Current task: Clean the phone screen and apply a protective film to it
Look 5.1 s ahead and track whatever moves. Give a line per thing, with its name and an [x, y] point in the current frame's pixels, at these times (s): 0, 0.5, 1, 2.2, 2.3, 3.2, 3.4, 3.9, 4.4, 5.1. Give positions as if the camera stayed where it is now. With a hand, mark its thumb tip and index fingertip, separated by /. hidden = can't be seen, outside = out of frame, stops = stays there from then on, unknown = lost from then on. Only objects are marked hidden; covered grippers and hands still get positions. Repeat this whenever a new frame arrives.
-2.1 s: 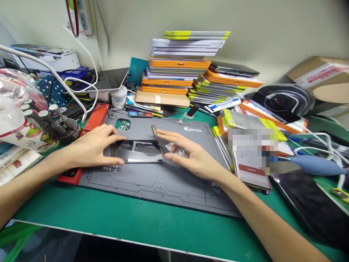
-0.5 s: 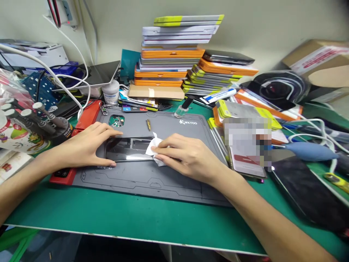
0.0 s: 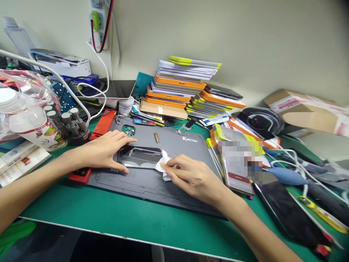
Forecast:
white cleaning wipe: [164, 165] [145, 161] [153, 163] [171, 153] [176, 154] [183, 165] [176, 165] [158, 164] [162, 164] [183, 162]
left hand: [129, 172]/[135, 142] [134, 157]/[135, 144] [130, 143]/[134, 143] [122, 139]/[119, 142] [124, 142]/[123, 143] [134, 160]/[128, 143] [135, 160]/[127, 143] [130, 160]/[131, 149] [124, 144]/[128, 146] [130, 163]/[137, 156]
right hand: [169, 169]/[159, 170] [151, 171]/[139, 168] [161, 177]/[148, 169] [174, 153]/[169, 155] [181, 152]/[174, 152] [176, 162]/[180, 163] [178, 160]/[171, 161] [166, 176]/[150, 176] [172, 173]/[158, 175] [176, 156]/[168, 154]

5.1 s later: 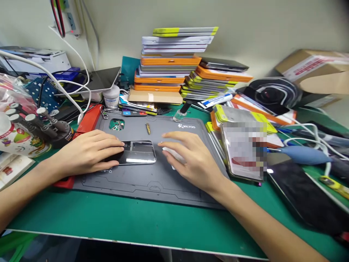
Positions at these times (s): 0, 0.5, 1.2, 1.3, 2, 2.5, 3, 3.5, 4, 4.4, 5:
white cleaning wipe: [173, 155] [172, 150] [172, 150] [172, 150] [172, 150] [172, 150] [172, 150] [172, 150] [174, 155] [176, 159] [169, 146]
right hand: [167, 149]/[159, 148] [160, 160]/[151, 161] [161, 160]/[153, 159] [161, 161]/[153, 160] [160, 162]/[153, 161] [162, 162]/[153, 162] [163, 162]/[151, 162] [162, 163]/[150, 162] [163, 156]/[154, 155] [169, 159]/[169, 150] [171, 141]/[171, 139]

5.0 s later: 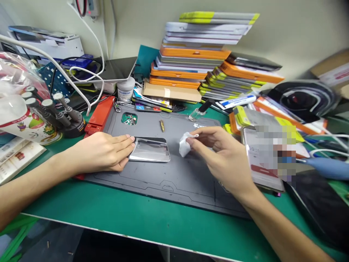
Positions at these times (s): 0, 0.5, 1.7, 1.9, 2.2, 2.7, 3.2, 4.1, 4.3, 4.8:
white cleaning wipe: [185, 144] [166, 147] [168, 159] [167, 160] [164, 161] [161, 161] [167, 160] [167, 161] [158, 161] [158, 162]
left hand: [124, 155]/[134, 148] [124, 155]/[132, 147] [125, 156]/[135, 149] [126, 158]/[136, 149] [126, 157]/[136, 149] [128, 143]/[135, 141] [124, 123]/[133, 124] [116, 117]/[112, 128] [106, 115]/[91, 123] [110, 115]/[93, 125]
right hand: [188, 139]/[189, 137] [176, 151]/[164, 151] [178, 162]/[166, 166] [178, 163]/[164, 167] [175, 165]/[160, 167] [173, 166]/[157, 167] [177, 162]/[165, 166] [180, 162]/[166, 165] [171, 164]/[157, 166] [170, 164]/[159, 167]

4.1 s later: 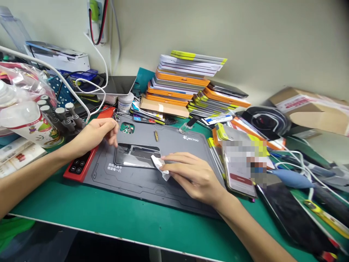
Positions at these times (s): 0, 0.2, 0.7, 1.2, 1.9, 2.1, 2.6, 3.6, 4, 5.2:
white cleaning wipe: [161, 167] [154, 166] [153, 168] [131, 163] [126, 159] [140, 172] [120, 169] [147, 167] [159, 155] [168, 157]
left hand: [118, 126]/[114, 135] [110, 123]/[95, 130] [113, 123]/[97, 131] [114, 121]/[98, 131] [114, 125]/[100, 132] [115, 124]/[100, 131] [116, 122]/[103, 131] [113, 124]/[103, 130] [113, 123]/[103, 131] [134, 134]/[125, 139]
right hand: [172, 169]/[160, 171] [164, 170]/[152, 172] [164, 170]/[154, 172] [143, 166]/[132, 170] [139, 163]/[122, 164] [155, 178]/[135, 175] [128, 171]/[109, 164] [152, 173]/[142, 167] [164, 161]/[155, 154] [173, 156]/[164, 153]

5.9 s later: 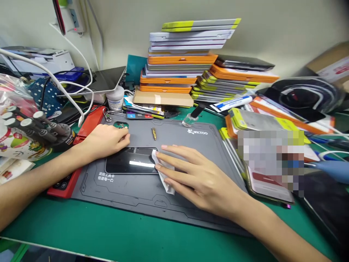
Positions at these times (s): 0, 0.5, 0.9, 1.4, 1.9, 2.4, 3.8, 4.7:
smartphone with black screen: [131, 160] [131, 160] [136, 161] [139, 158] [142, 163] [150, 149] [141, 154] [142, 166]
white cleaning wipe: [164, 171] [166, 176] [173, 162] [182, 153] stops
left hand: [127, 137]/[121, 142] [127, 139]/[120, 145] [138, 154]/[139, 153] [139, 172]/[149, 156] [138, 174]/[147, 164] [143, 150]/[145, 142] [134, 164]/[138, 157] [135, 181]/[153, 152]
right hand: [169, 175]/[154, 171] [173, 174]/[155, 173] [173, 160]/[169, 161] [174, 165]/[161, 158] [165, 176]/[158, 169] [184, 152]/[178, 148] [177, 165]/[171, 170] [162, 179]/[160, 157]

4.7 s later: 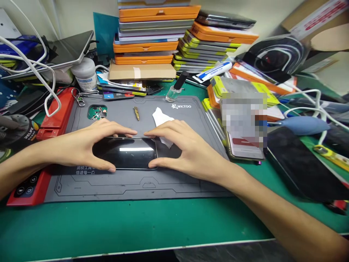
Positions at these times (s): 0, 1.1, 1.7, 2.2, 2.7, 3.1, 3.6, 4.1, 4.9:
left hand: [118, 171]/[135, 135] [123, 173]/[131, 140] [124, 174]/[133, 141] [125, 172]/[133, 141] [125, 172]/[132, 141] [124, 172]/[131, 141] stops
right hand: [146, 162]/[143, 139] [159, 135]/[153, 143] [157, 134]/[152, 141] [156, 133]/[151, 141] [156, 133]/[152, 142] [156, 132]/[150, 140] [157, 133]/[151, 140] [158, 132]/[152, 140] [152, 134]/[153, 142]

